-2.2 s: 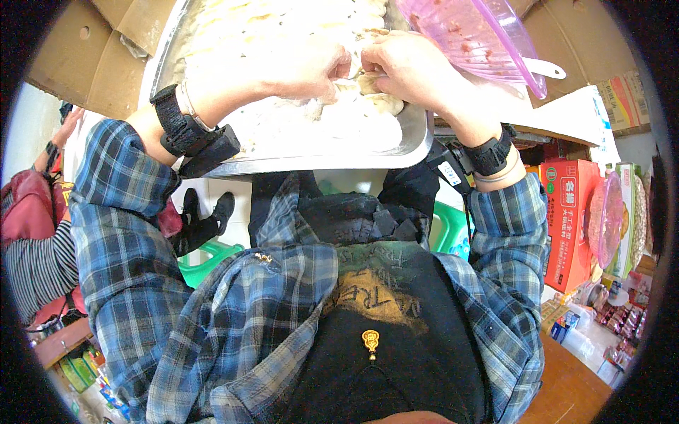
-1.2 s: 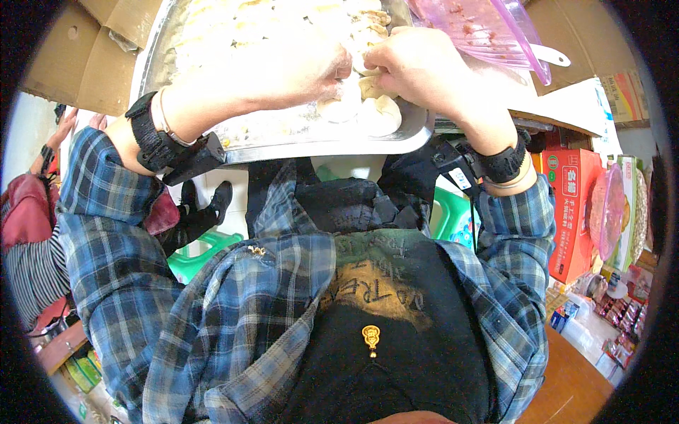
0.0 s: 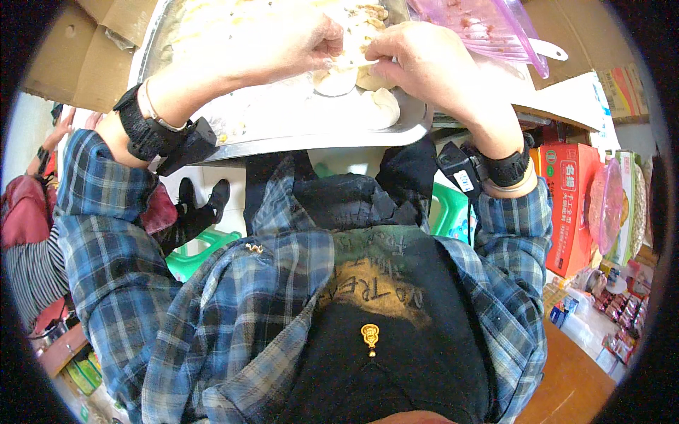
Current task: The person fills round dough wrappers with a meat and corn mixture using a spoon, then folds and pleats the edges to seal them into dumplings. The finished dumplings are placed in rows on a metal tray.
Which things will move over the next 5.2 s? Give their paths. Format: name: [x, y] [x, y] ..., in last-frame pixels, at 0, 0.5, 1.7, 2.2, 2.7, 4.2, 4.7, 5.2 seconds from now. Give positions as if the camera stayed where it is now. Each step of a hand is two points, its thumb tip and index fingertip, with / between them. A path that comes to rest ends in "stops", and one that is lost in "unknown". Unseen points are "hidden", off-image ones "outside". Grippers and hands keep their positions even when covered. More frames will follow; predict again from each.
left hand: [332, 61]/[334, 53] [281, 118]/[287, 101] [272, 127]/[277, 109] [279, 123]/[280, 106] stops
right hand: [382, 67]/[378, 57] [384, 89]/[386, 82] [376, 90]/[380, 83] [390, 82]/[390, 75] [375, 86]/[375, 76] [343, 66]/[337, 58] [352, 50]/[346, 40] [385, 64]/[381, 51]

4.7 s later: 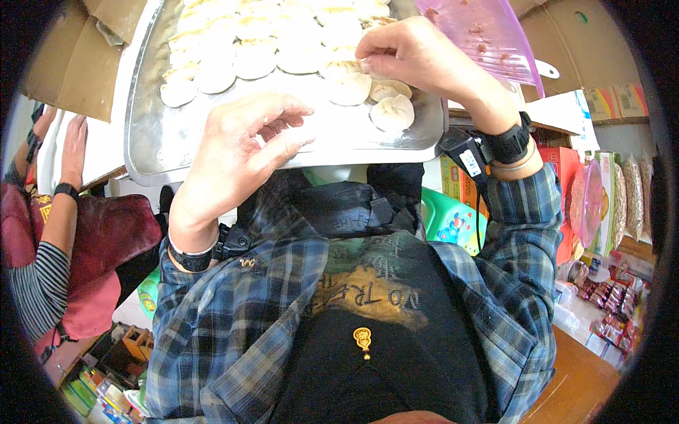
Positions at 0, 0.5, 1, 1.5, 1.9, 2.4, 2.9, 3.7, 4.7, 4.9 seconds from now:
round dough wrapper: hidden hidden hidden hidden hidden hidden hidden hidden [276, 71] [352, 90]
left hand: [306, 135]/[305, 115] [306, 134]/[305, 115] [304, 135]/[302, 113] [244, 141]/[244, 125] [103, 115]/[99, 106] [130, 109]/[130, 99] [140, 93]/[140, 87] [120, 107]/[121, 104] [228, 45]/[259, 35] [317, 60]/[342, 53]
right hand: [369, 63]/[363, 51] [400, 78]/[396, 65] [395, 79]/[390, 72] [384, 89]/[377, 80] [380, 91]/[374, 79] [373, 91]/[371, 88] [359, 88]/[356, 84] [511, 96]/[512, 90] [543, 76]/[537, 69] [544, 66]/[540, 59]

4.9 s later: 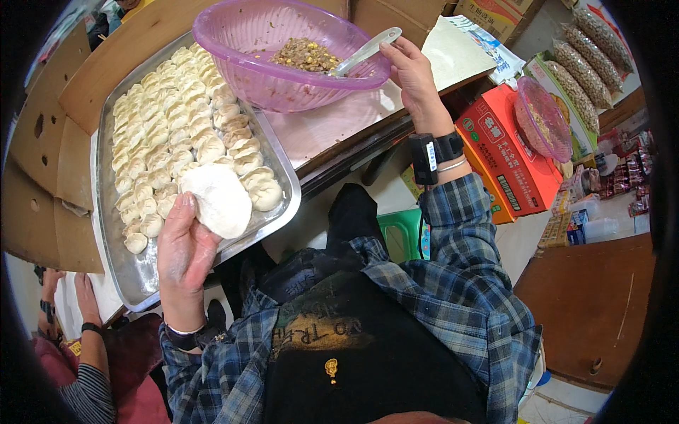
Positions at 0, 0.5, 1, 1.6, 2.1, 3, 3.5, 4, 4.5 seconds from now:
metal spoon: [361, 54] [373, 43] [351, 31] [321, 47] [336, 43] [242, 38] [316, 39] [329, 41] [300, 51]
round dough wrapper: [217, 199] [215, 207] [213, 217] [200, 228] [197, 231] [203, 224] [195, 229] [194, 230] [208, 219]
left hand: [183, 197]/[201, 178] [207, 211]/[210, 181] [201, 211]/[207, 192] [179, 218]/[190, 208] [175, 220]/[185, 208] [183, 213]/[195, 203] [174, 218]/[183, 206] [171, 218]/[181, 203] [192, 213]/[203, 198]
right hand: [384, 45]/[381, 40] [351, 40]/[354, 42] [357, 32]/[351, 25] [341, 66]/[334, 52] [356, 47]/[357, 50] [254, 21]/[252, 29] [353, 35]/[342, 36] [342, 47]/[335, 46] [328, 28]/[324, 45]

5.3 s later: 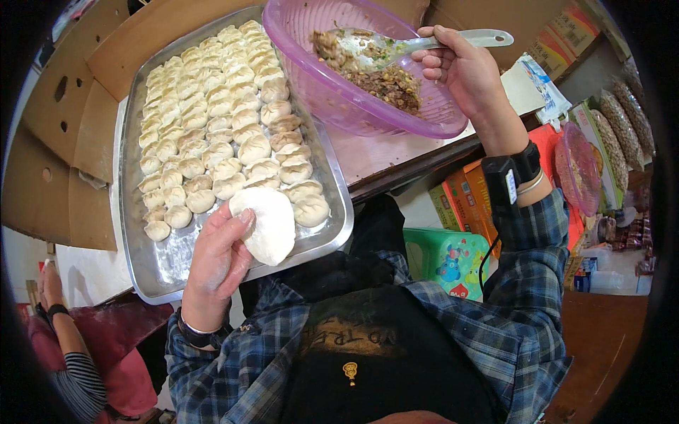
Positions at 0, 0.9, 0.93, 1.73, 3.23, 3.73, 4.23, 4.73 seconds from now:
metal spoon: [412, 45] [420, 35] [419, 36] [417, 37] [275, 204] [330, 128] [454, 79] [407, 125]
round dough wrapper: [264, 224] [266, 219] [266, 219] [270, 228] [268, 209] [265, 207] [260, 212] [259, 214]
left hand: [245, 211]/[260, 193] [247, 210]/[263, 191] [247, 210]/[263, 191] [252, 216]/[267, 198] [220, 188]/[254, 165] [231, 191]/[257, 171] [229, 198]/[251, 175] [254, 209]/[264, 181]
right hand: [442, 30]/[418, 31] [425, 24]/[418, 25] [423, 23]/[416, 24] [431, 22]/[424, 29] [345, 202]/[325, 187] [440, 88]/[401, 78] [479, 55]/[468, 54] [450, 138]/[472, 116]

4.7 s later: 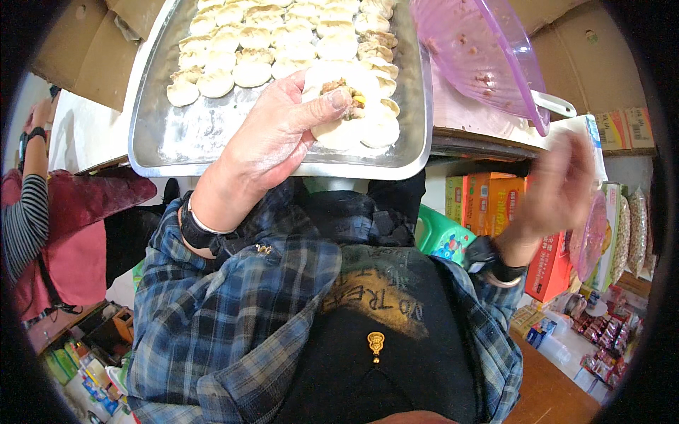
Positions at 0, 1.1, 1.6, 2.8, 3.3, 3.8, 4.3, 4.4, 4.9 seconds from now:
left hand: [347, 93]/[359, 74] [342, 93]/[361, 93] [353, 104]/[368, 105] [361, 124]/[369, 78] [358, 112]/[375, 90] [331, 90]/[364, 72] [357, 107]/[365, 91] [351, 108]/[360, 97] [355, 109]/[362, 82]
right hand: [550, 135]/[575, 129] [361, 123]/[372, 112] [365, 117]/[377, 105] [375, 103]/[391, 104] [373, 101]/[387, 97] [367, 115]/[383, 74] [369, 113]/[374, 106] [365, 116]/[371, 110] [378, 97]/[376, 97]

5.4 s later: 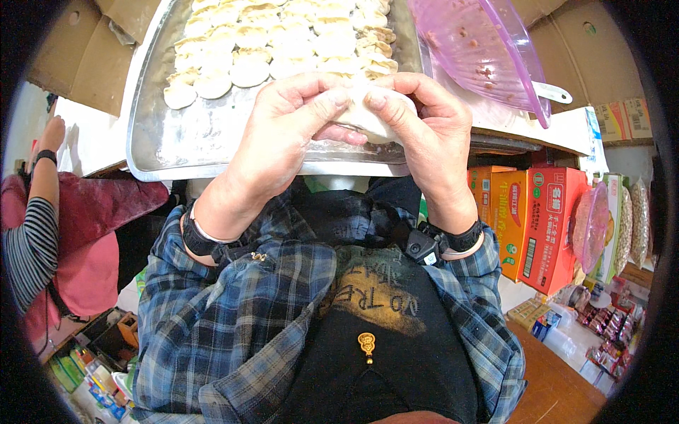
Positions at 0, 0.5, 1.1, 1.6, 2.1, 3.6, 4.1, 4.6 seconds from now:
round dough wrapper: [363, 108] [358, 107] [346, 94] [354, 100] [353, 106] [357, 97] [372, 84] [377, 100]
left hand: [346, 93]/[360, 88] [351, 98]/[368, 89] [335, 91]/[352, 68] [338, 86]/[364, 73] [335, 84]/[351, 78] [331, 78]/[349, 74] [337, 86]/[348, 76] [345, 93]/[353, 89]
right hand: [373, 99]/[371, 88] [376, 96]/[369, 94] [377, 101]/[377, 82] [379, 93]/[375, 91] [362, 94]/[363, 86] [391, 96]/[387, 86] [398, 73]/[392, 64] [366, 92]/[366, 77]

